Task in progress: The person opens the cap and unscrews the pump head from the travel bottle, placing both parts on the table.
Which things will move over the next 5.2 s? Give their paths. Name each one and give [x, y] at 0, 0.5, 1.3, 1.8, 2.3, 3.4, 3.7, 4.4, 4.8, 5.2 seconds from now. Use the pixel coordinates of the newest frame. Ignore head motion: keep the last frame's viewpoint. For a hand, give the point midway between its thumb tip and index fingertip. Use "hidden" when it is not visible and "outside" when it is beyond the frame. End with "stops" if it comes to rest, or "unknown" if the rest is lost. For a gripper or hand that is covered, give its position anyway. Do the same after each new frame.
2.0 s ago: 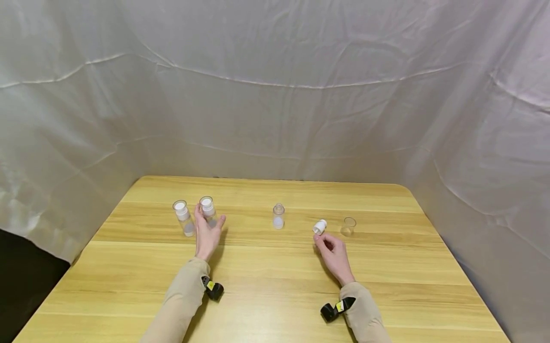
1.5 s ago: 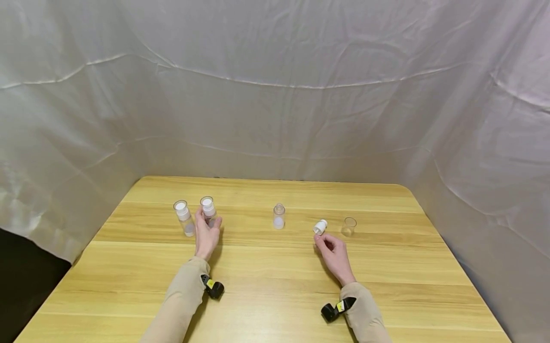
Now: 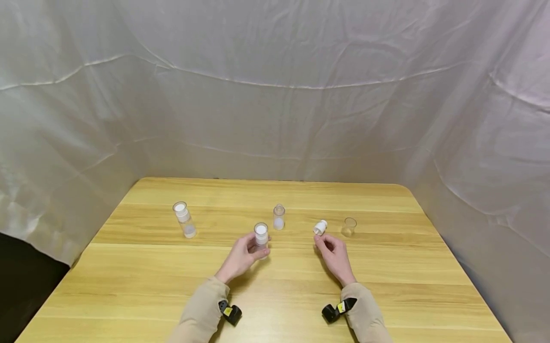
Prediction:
clear travel bottle body: [262, 245] [281, 256] [284, 258] stops
clear plastic cap: [261, 230] [280, 241] [283, 243] [284, 243] [284, 244] [284, 243] [285, 241] [312, 224] [345, 218] [357, 228]
white pump head: [261, 234] [280, 244] [283, 247] stops
left hand: [270, 244] [290, 256] stops
right hand: [316, 242] [317, 241] [317, 232] [291, 238] [283, 249] [284, 248] [284, 246] [309, 229] [343, 220] [355, 228]

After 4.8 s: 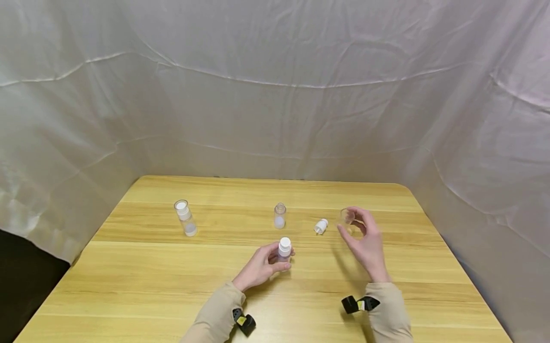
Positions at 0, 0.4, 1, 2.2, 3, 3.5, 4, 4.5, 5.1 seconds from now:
clear plastic cap: [346, 217] [358, 227] [356, 237] [353, 240] stops
right hand: [345, 219] [356, 227] [355, 235] [353, 238] [349, 222] [288, 241] [282, 247] stops

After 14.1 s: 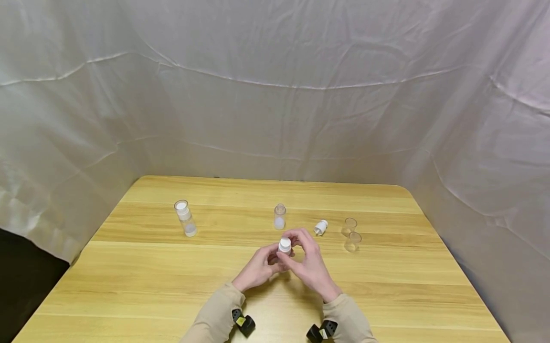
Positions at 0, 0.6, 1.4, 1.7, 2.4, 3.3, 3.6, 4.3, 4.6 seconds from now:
white pump head: [284, 247] [284, 246] [285, 246] [285, 246] [284, 245] [284, 244] [286, 242] [291, 236] [297, 234]
right hand: [282, 247] [282, 246] [282, 247] [282, 246] [282, 247] [283, 245] [285, 242] [293, 236] [299, 234]

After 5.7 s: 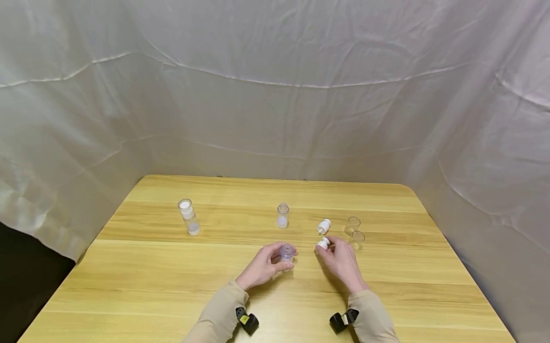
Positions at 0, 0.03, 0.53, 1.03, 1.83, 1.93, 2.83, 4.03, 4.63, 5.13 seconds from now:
clear travel bottle body: [287, 255] [287, 255] [286, 255] [286, 255] hidden hidden [283, 246] [282, 228] stops

